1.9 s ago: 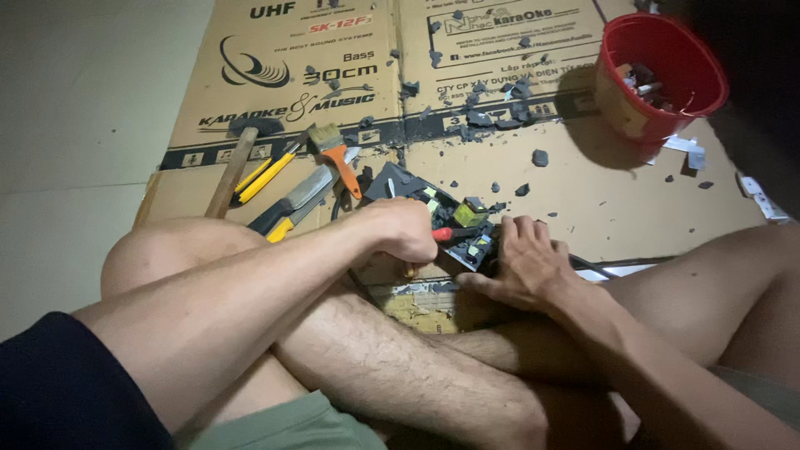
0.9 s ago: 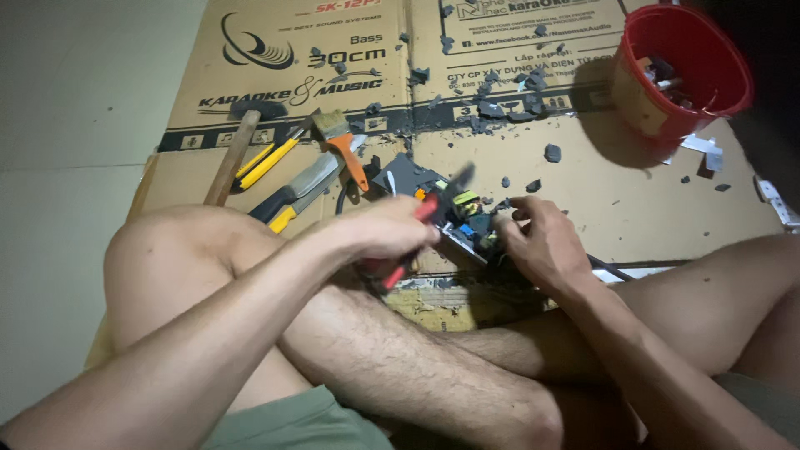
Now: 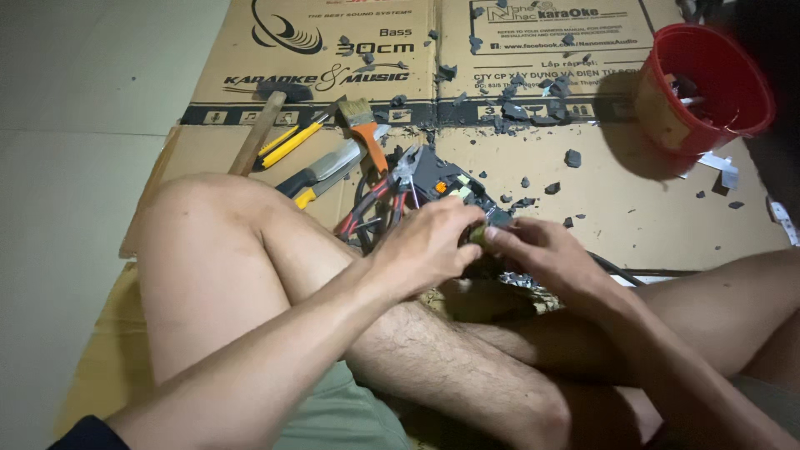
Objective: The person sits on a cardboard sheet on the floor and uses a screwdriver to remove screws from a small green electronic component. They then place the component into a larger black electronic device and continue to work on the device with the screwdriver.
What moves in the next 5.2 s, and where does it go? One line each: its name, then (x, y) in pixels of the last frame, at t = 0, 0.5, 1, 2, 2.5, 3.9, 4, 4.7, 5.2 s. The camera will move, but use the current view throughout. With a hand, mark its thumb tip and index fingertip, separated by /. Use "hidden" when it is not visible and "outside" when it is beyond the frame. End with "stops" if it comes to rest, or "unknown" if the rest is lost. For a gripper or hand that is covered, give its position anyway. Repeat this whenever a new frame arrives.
opened black power supply: (452, 190) (459, 202) (467, 203) (470, 200) (513, 166) (493, 163) stops
small green transformer: (481, 234) (521, 241) (494, 271) (492, 280) (514, 258) (508, 239) stops
yellow-handled flat screwdriver: (416, 204) hidden hidden hidden hidden (479, 247) (478, 247) (483, 237) (490, 236)
left hand: (468, 253)/(476, 222) (440, 213)/(431, 206) (435, 229)/(406, 193) (471, 225)/(472, 225) (507, 167)/(510, 145) (465, 277)/(473, 282) (460, 275)/(473, 278) (459, 262)/(481, 258) (465, 261)/(484, 264)
right hand: (484, 234)/(490, 241) (483, 244)/(511, 234) (476, 290)/(490, 266) (483, 307)/(499, 273) (499, 269)/(522, 250) (502, 242)/(517, 234) stops

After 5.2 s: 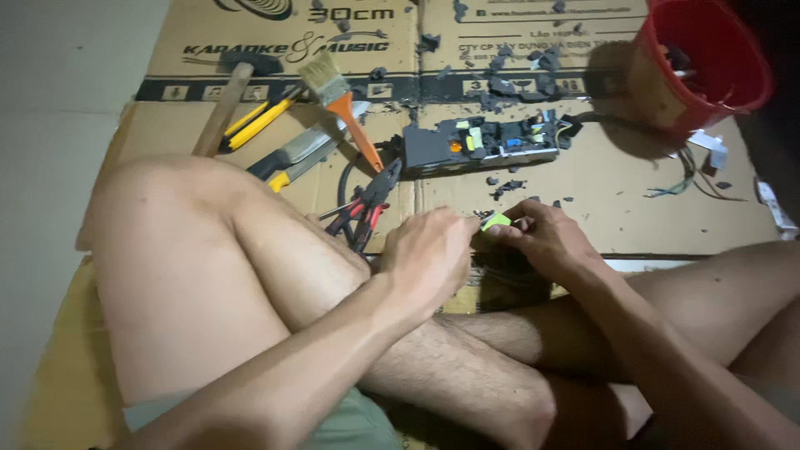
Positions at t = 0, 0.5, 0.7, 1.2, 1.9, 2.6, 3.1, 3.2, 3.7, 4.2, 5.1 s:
small green transformer: (495, 224) (508, 205) (520, 207) (509, 201) (508, 200) (508, 200) (502, 197) (500, 199) (506, 198) (497, 214) (495, 232)
yellow-handled flat screwdriver: (478, 224) (457, 217) (457, 214) (478, 219) (486, 216) (486, 210) (482, 199) (482, 197) (480, 209) (439, 198) (408, 210)
left hand: (450, 249)/(471, 250) (455, 236)/(468, 248) (465, 230)/(477, 230) (468, 240)/(483, 233) (467, 238)/(483, 226) (470, 243)/(482, 221) (479, 228)/(487, 222) (475, 223)/(486, 221) (476, 223)/(484, 218) (496, 238)/(486, 202) (483, 240)/(483, 244)
right hand: (487, 227)/(503, 217) (499, 219)/(518, 202) (503, 220)/(534, 201) (504, 217)/(520, 201) (504, 216)/(518, 199) (493, 213)/(514, 205) (492, 209)/(510, 199) (489, 213)/(510, 199) (496, 209)/(511, 194) (500, 231)/(504, 208) (486, 251)/(489, 222)

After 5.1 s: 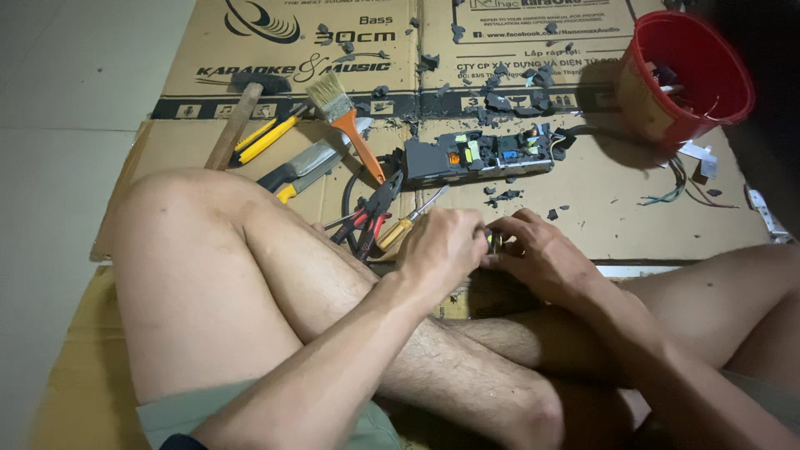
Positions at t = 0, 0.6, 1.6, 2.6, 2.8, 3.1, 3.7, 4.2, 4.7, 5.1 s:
small green transformer: (492, 240) (493, 225) (492, 231) (506, 217) (503, 207) (505, 218) (500, 227) stops
yellow-handled flat screwdriver: (410, 219) (410, 219) (410, 219) (483, 231) (473, 229) (480, 226) (486, 234) (470, 234) stops
left hand: (481, 247)/(481, 251) (485, 234)/(478, 223) (480, 253)/(488, 239) (473, 242)/(474, 258) (463, 245)/(474, 242) (459, 248)/(470, 249) (469, 259)/(481, 256) (465, 245)/(471, 247) (460, 253)/(478, 254) (469, 253)/(487, 248)
right hand: (484, 258)/(486, 230) (492, 238)/(501, 215) (484, 244)/(494, 225) (501, 228)/(523, 208) (486, 232)/(516, 208) (484, 233)/(502, 214) (494, 239)/(505, 222) stops

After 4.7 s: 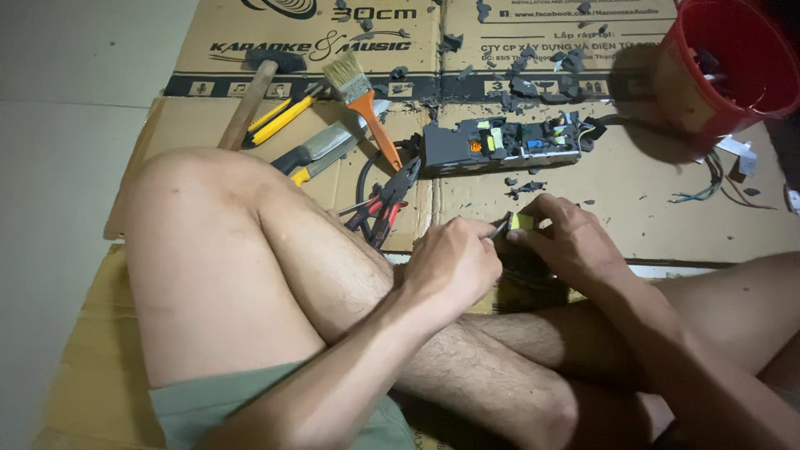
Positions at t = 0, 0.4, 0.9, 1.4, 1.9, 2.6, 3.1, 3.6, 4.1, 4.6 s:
small green transformer: (520, 224) (519, 225) (517, 214) (518, 220) (516, 225) (516, 230) (528, 206) (523, 205) (527, 201) (507, 213)
yellow-handled flat screwdriver: (495, 233) (499, 229) (501, 216) (500, 222) (500, 225) (500, 221) (505, 215) (505, 211) (504, 216) (505, 223)
left hand: (481, 247)/(499, 248) (491, 247)/(509, 242) (503, 245)/(506, 247) (489, 233)/(508, 229) (492, 239)/(503, 233) (492, 241)/(503, 245) (489, 227)/(501, 214) (497, 242)/(509, 227) (493, 239)/(505, 232) (500, 256)/(518, 252)
right hand: (515, 234)/(527, 219) (516, 234)/(524, 217) (512, 223)/(522, 219) (510, 235)/(526, 218) (511, 236)/(523, 222) (515, 236)/(525, 221) (528, 211)/(539, 196) (535, 203)/(534, 192) (526, 210)/(534, 195) (509, 237)/(509, 205)

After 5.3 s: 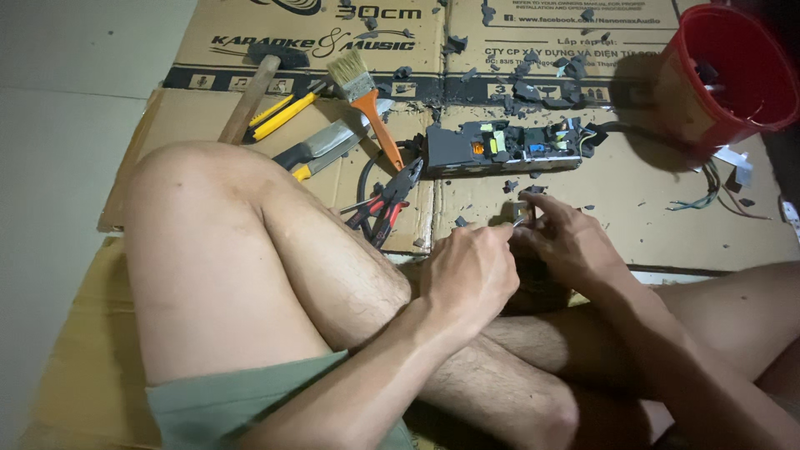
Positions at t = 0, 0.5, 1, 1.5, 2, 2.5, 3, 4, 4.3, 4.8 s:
left hand: (496, 245)/(512, 240) (496, 255)/(512, 243) (502, 250)/(514, 230) (497, 260)/(507, 233) (495, 254)/(512, 231) (503, 253)/(514, 229) (501, 247)/(512, 224) (501, 251)/(518, 232) (505, 255)/(525, 243) (497, 254)/(515, 232)
right hand: (520, 229)/(521, 195) (518, 237)/(530, 214) (515, 236)/(527, 215) (513, 235)/(526, 215) (513, 234)/(527, 215) (513, 235)/(530, 214) (512, 234)/(525, 217) (512, 236)/(530, 220) stops

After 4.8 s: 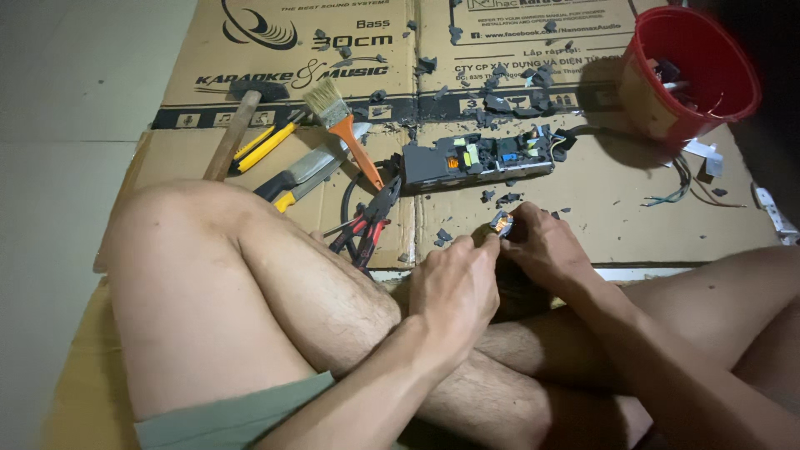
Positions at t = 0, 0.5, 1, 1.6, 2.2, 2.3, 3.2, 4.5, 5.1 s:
yellow-handled flat screwdriver: (496, 234) (494, 229) (498, 233) (492, 230) (498, 232) (499, 230) (487, 225) (479, 242) (472, 243)
left hand: (474, 266)/(492, 243) (476, 260)/(494, 239) (481, 257)/(494, 240) (477, 262)/(491, 243) (487, 256)/(496, 243) (485, 267)/(496, 247) (476, 267)/(490, 251) (470, 255)/(480, 251) (463, 256)/(474, 253)
right hand: (499, 240)/(512, 223) (492, 241)/(512, 222) (497, 241)/(511, 225) (488, 243)/(508, 224) (494, 242)/(511, 224) (492, 242)/(511, 225) (490, 232)/(505, 223) (506, 215)/(507, 196) (512, 218)/(509, 205)

